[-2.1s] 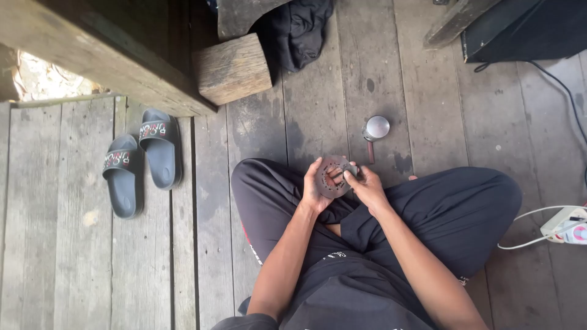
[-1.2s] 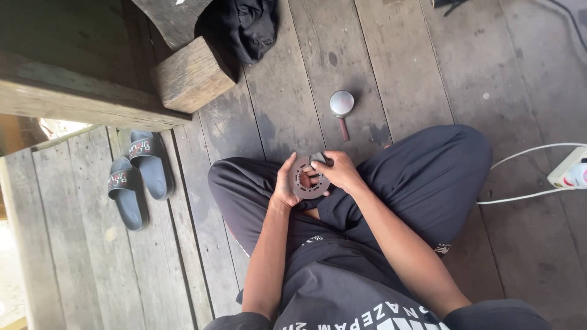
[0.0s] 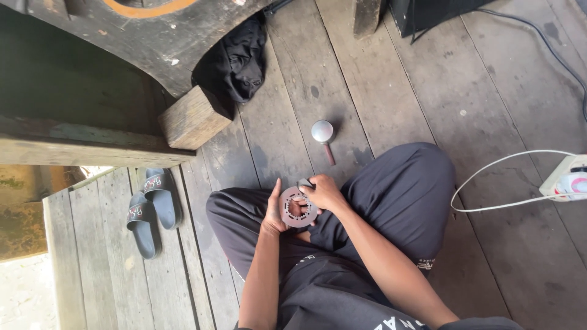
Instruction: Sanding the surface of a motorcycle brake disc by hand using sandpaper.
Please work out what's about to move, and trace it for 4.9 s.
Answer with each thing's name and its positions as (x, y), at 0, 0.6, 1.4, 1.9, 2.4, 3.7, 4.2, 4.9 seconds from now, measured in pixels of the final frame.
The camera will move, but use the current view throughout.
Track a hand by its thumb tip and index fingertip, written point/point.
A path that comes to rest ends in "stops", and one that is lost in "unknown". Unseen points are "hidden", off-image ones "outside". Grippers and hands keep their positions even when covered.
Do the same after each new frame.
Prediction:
ring-shaped metal brake disc: (297, 207) (298, 202) (244, 196) (244, 198) (246, 201) (261, 201) stops
small gray sandpaper piece: (305, 183) (306, 183) (288, 184) (288, 195) (295, 188) (300, 187) (296, 192) (293, 201)
left hand: (276, 175)/(311, 189) (272, 177)/(307, 183) (218, 184)/(239, 186) (222, 185)/(243, 184) (225, 187)/(248, 181) (237, 189)/(265, 175) (240, 189)/(266, 175) (235, 187)/(261, 178)
right hand: (295, 194)/(308, 198) (297, 187)/(308, 188) (280, 190)/(296, 176) (282, 200)/(297, 190) (288, 194)/(306, 181) (293, 192)/(309, 184) (288, 199)/(302, 192) (284, 208)/(302, 190)

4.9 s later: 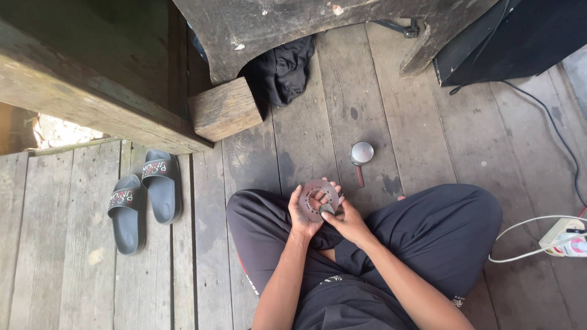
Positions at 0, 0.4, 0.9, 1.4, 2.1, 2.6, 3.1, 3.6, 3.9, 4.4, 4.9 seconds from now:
small gray sandpaper piece: (327, 209) (336, 198) (336, 199) (335, 201) (329, 203) (330, 203) (327, 208) (324, 212) (327, 206) (327, 208) (334, 198)
right hand: (321, 214)/(334, 200) (332, 202)/(343, 194) (331, 203)/(340, 195) (328, 206)/(340, 194) (324, 208)/(339, 197) (326, 208)/(342, 199) (321, 214)/(332, 204) (317, 219)/(328, 206) (321, 213)/(331, 203) (320, 215)/(331, 204) (328, 203)/(337, 198)

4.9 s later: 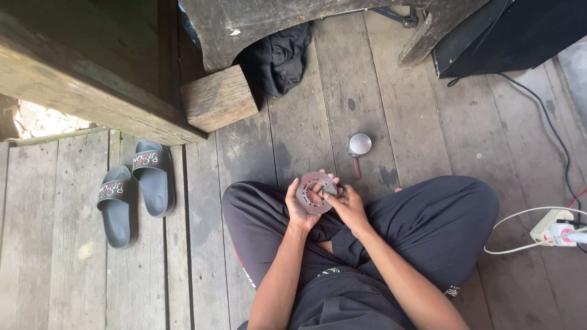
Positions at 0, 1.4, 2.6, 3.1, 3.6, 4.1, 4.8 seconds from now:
small gray sandpaper piece: (330, 191) (327, 193) (318, 203) (328, 189) (327, 193) (322, 201) (331, 194)
right hand: (325, 196)/(334, 190) (324, 199)/(335, 189) (313, 210)/(325, 196) (325, 195)/(334, 186) (320, 200)/(337, 190) (314, 205)/(325, 196) (326, 199)/(337, 191)

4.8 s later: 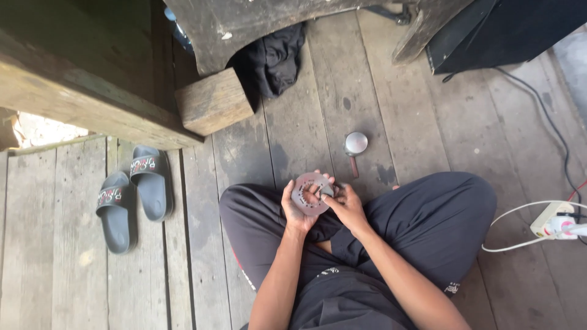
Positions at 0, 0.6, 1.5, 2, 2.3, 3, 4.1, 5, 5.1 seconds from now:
small gray sandpaper piece: (327, 192) (323, 195) (322, 197) (328, 191) (325, 194) (322, 200) (320, 202) (327, 193) (323, 197)
right hand: (322, 196)/(334, 188) (318, 202)/(330, 194) (318, 205)/(330, 196) (322, 197)/(335, 188) (321, 201)/(333, 192) (315, 205)/(327, 195) (314, 210)/(325, 199) (321, 200)/(334, 189) (319, 204)/(332, 195)

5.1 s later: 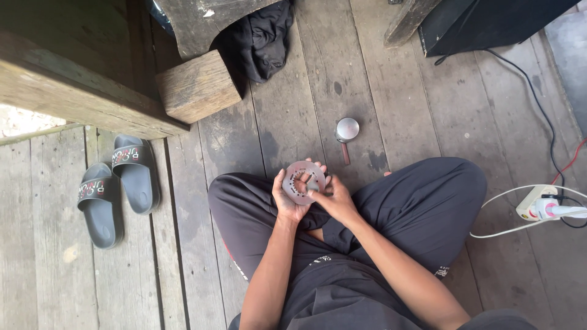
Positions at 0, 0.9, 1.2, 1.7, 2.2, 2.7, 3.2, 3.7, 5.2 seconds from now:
small gray sandpaper piece: (313, 187) (309, 190) (309, 190) (307, 193) (309, 191) (313, 183) (314, 181) (311, 186) (305, 197)
right hand: (308, 194)/(321, 184) (304, 196)/(319, 184) (304, 196)/(317, 182) (301, 198)/(312, 186) (301, 196)/(313, 183) (309, 191)/(323, 181) (309, 189)/(321, 183) (304, 193)/(317, 186) (299, 205)/(311, 189)

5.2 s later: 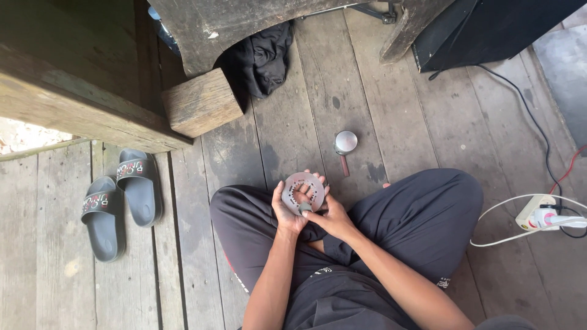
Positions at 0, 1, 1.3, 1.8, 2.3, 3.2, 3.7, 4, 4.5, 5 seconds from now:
small gray sandpaper piece: (305, 207) (311, 202) (310, 201) (308, 206) (309, 205) (318, 193) (316, 196) (315, 195) (314, 202) (312, 206)
right hand: (300, 215)/(312, 199) (303, 208)/(316, 194) (302, 209)/(318, 192) (300, 213)/(315, 194) (303, 212)/(320, 191) (313, 198)/(327, 184) (311, 204)/(329, 188) (312, 201)/(328, 188) (308, 207)/(324, 193) (307, 214)/(323, 196)

